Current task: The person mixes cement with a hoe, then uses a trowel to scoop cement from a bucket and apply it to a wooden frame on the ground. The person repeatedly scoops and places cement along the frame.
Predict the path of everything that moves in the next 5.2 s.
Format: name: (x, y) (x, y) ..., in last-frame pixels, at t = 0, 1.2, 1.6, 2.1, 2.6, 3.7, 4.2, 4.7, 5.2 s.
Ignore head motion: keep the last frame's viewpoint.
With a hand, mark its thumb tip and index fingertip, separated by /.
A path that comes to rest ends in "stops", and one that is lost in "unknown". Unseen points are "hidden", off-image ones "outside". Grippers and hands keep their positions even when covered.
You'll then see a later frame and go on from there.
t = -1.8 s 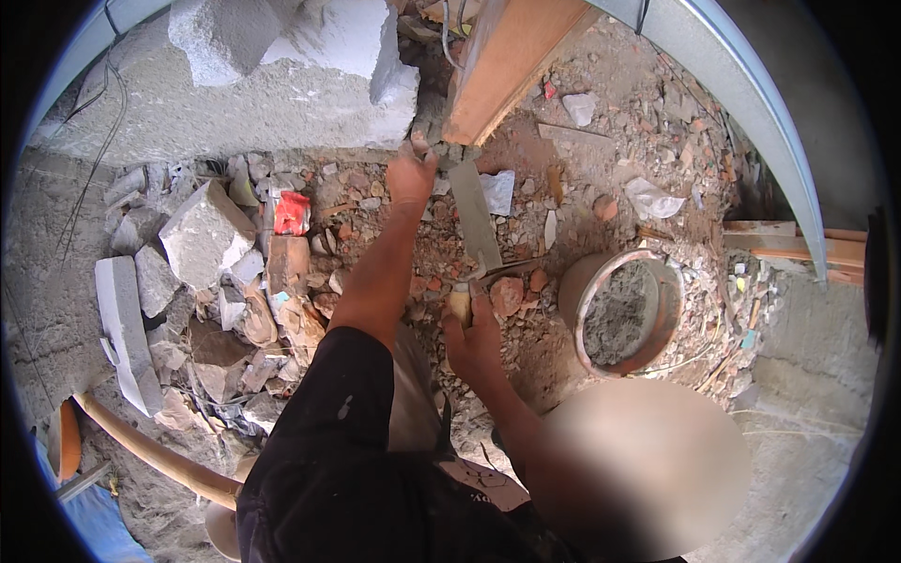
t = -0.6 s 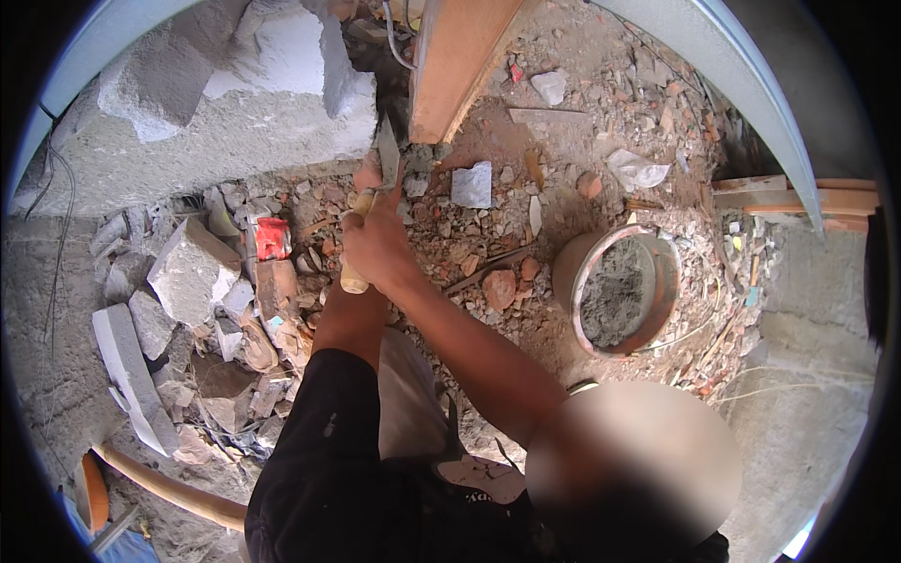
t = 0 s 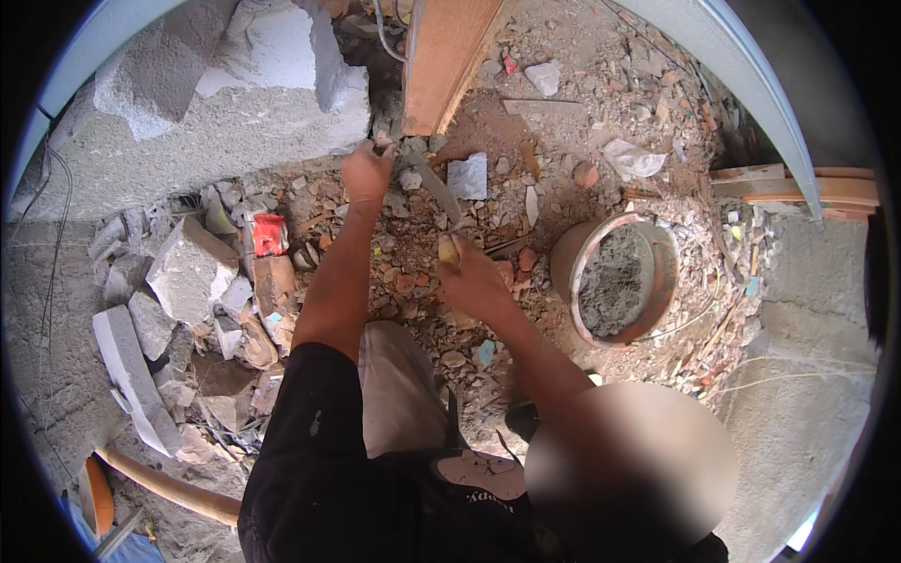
steel trowel with wooden handle: (448, 211) (656, 294) (625, 328) (593, 338) (503, 354) (393, 182) (383, 246) (427, 198) (446, 225)
left hand: (392, 150)/(380, 146) (383, 149)/(376, 137) (382, 150)/(378, 137) (383, 150)/(378, 139) (381, 148)/(380, 139) (355, 146)/(362, 138) (343, 148)/(362, 138) (348, 154)/(375, 134) (349, 158)/(382, 132)
right hand: (445, 265)/(459, 233) (666, 311)/(667, 315) (637, 337)/(631, 346) (610, 386)/(603, 375) (541, 349)/(539, 352) (399, 177)/(378, 177) (389, 239)/(362, 252) (414, 222)/(419, 220) (439, 270)/(443, 263)

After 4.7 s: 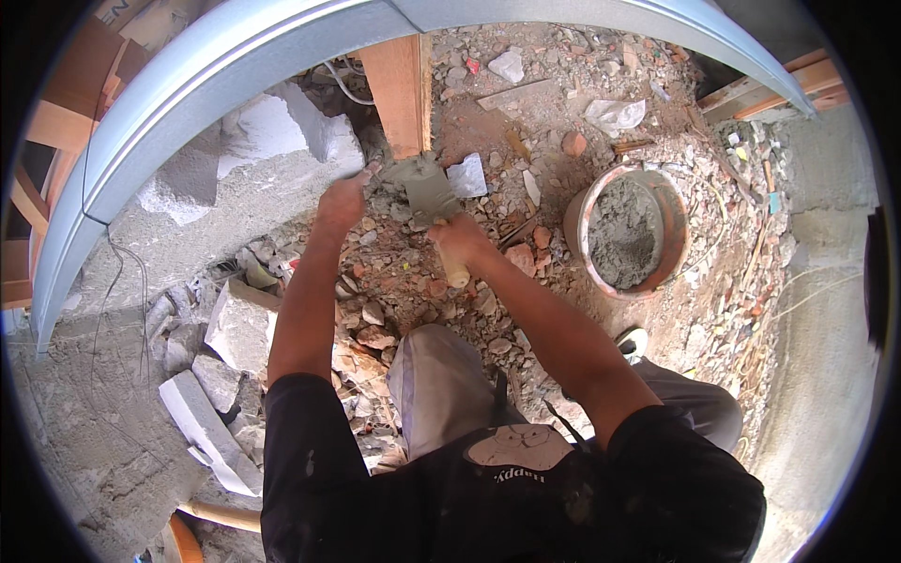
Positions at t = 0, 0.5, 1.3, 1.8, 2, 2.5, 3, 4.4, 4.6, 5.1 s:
steel trowel with wooden handle: (436, 208) (457, 227) (478, 250) (457, 180) (479, 194) (680, 224) (653, 241) (471, 296) (404, 218) (411, 207)
left hand: (356, 190)/(375, 166) (358, 193)/(380, 163) (357, 194)/(380, 164) (360, 192)/(380, 164) (356, 197)/(375, 167) (358, 193)/(366, 164) (408, 302)/(398, 295) (451, 334)/(429, 316) (448, 335)/(425, 316) (455, 334)/(434, 314)
right hand: (430, 232)/(435, 229) (462, 268)/(465, 261) (509, 253)/(511, 254) (487, 220)/(490, 191) (504, 245)/(515, 214) (708, 261)/(711, 250) (679, 265)/(683, 264) (508, 330)/(495, 313) (417, 237)/(393, 235) (417, 210)/(404, 219)

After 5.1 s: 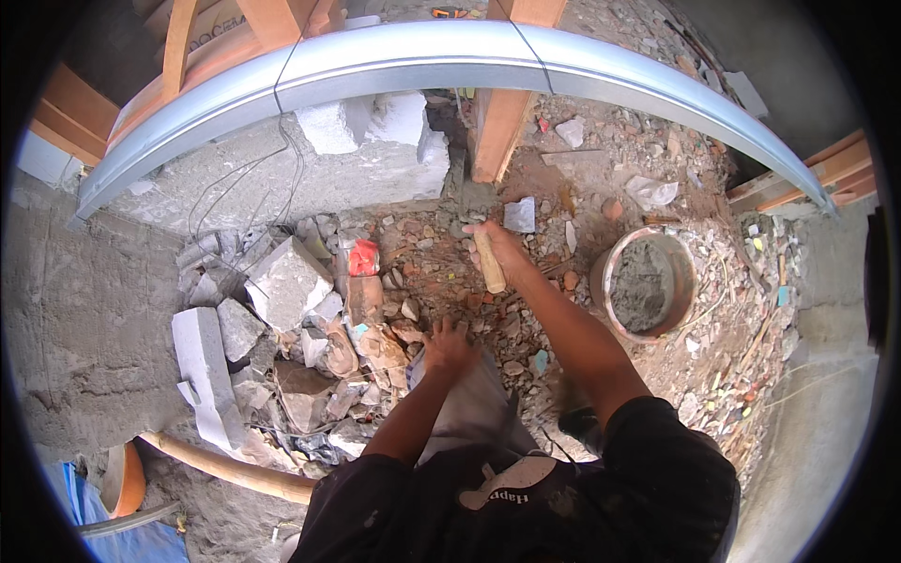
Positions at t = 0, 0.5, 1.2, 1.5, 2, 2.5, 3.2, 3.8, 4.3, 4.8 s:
steel trowel with wooden handle: (474, 222) (472, 215) (452, 300) (459, 263) (457, 280) (492, 230) (492, 206) (504, 221) (696, 256) (662, 284)
right hand: (480, 225)/(465, 231) (477, 218)/(459, 225) (478, 290)/(480, 291) (469, 270)/(462, 280) (465, 276)/(462, 294) (521, 254)/(514, 239) (512, 243)/(518, 223) (516, 268)/(524, 246) (710, 289)/(711, 282) (667, 311)/(670, 316)

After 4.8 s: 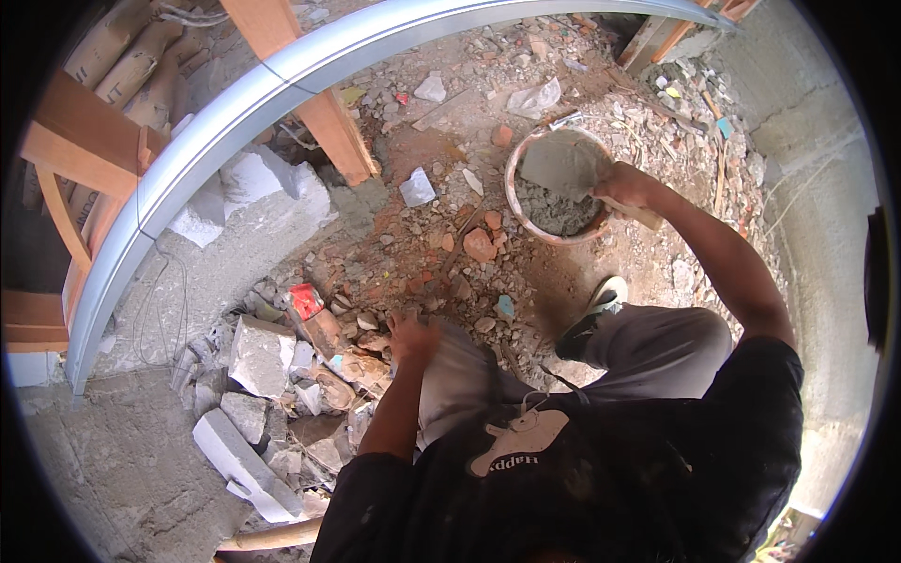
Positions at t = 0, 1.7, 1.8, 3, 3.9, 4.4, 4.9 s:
steel trowel with wooden handle: (580, 177) (354, 212) (358, 207) (587, 214) (348, 208) (357, 202) (432, 239)
right hand: (599, 199)/(606, 203) (362, 205)/(351, 223) (364, 205)/(353, 223) (593, 213)/(597, 220) (354, 209)/(351, 225) (360, 198)/(353, 217) (469, 240)/(471, 242)

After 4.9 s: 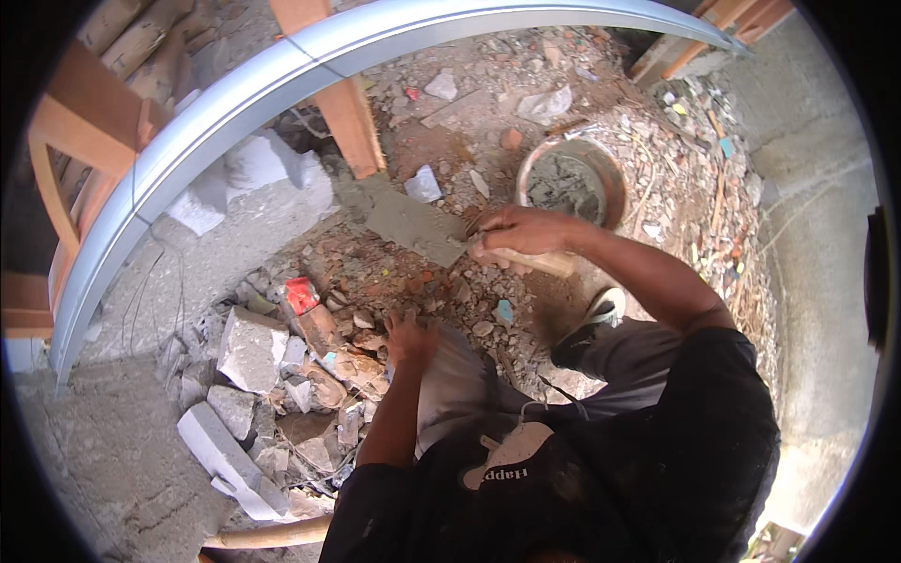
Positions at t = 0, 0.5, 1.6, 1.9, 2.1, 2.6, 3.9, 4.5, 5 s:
steel trowel with wooden handle: (443, 239) (595, 176) (592, 230) (603, 209) (577, 228) (346, 184) (614, 165) (591, 215) (589, 228)
right hand: (483, 244)/(482, 245) (602, 200)/(602, 202) (595, 240)/(598, 248) (618, 230)/(617, 240) (590, 241)/(595, 249) (355, 190)/(356, 209) (652, 178)/(650, 175) (618, 228)/(625, 217) (604, 238)/(604, 245)

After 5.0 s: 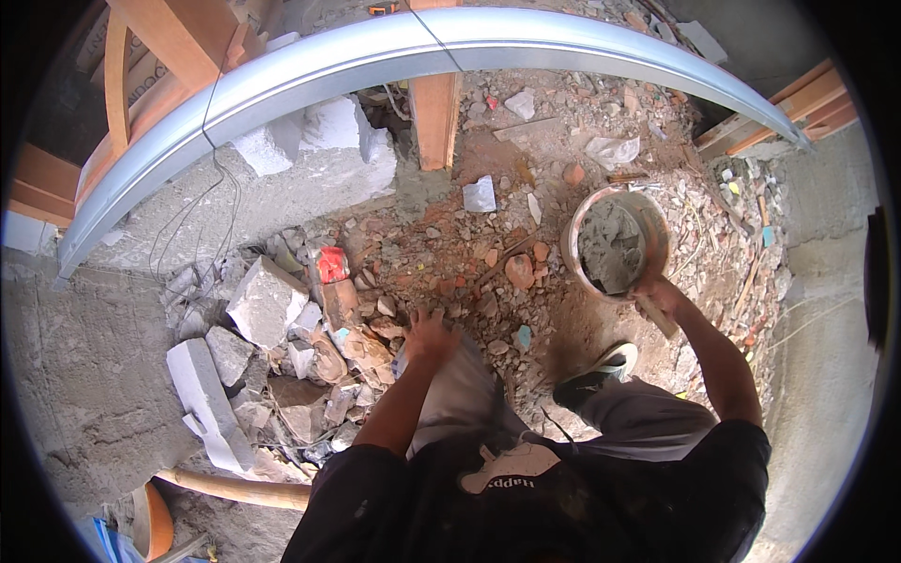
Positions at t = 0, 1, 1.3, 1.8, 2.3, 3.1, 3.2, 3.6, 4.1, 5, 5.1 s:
steel trowel with wooden handle: (622, 277) (411, 189) (421, 181) (611, 244) (652, 264) (642, 258) (640, 256) stops
reddish brick chunk: (520, 270) (520, 270) (520, 270) (520, 270) (516, 266) (401, 139) (398, 138) (405, 141) (404, 138) (403, 144) (401, 145)
left hand: (458, 329)/(439, 314) (458, 328)/(440, 312) (460, 327)/(441, 310) (456, 296)/(449, 284) (525, 287)/(518, 254) (413, 154)/(387, 126) (416, 150)/(388, 128) (410, 157)/(398, 124) (407, 147)/(403, 131) (401, 154)/(398, 129) (399, 151)/(395, 128)
right hand: (634, 290)/(632, 297) (421, 191)/(410, 207) (433, 180)/(422, 197) (623, 274)/(626, 277) (664, 298)/(665, 304) (657, 294)/(653, 291) (655, 293)/(652, 290) (653, 292)/(652, 294) (649, 296)/(650, 298) (659, 290)/(661, 289) (649, 294)/(649, 292)

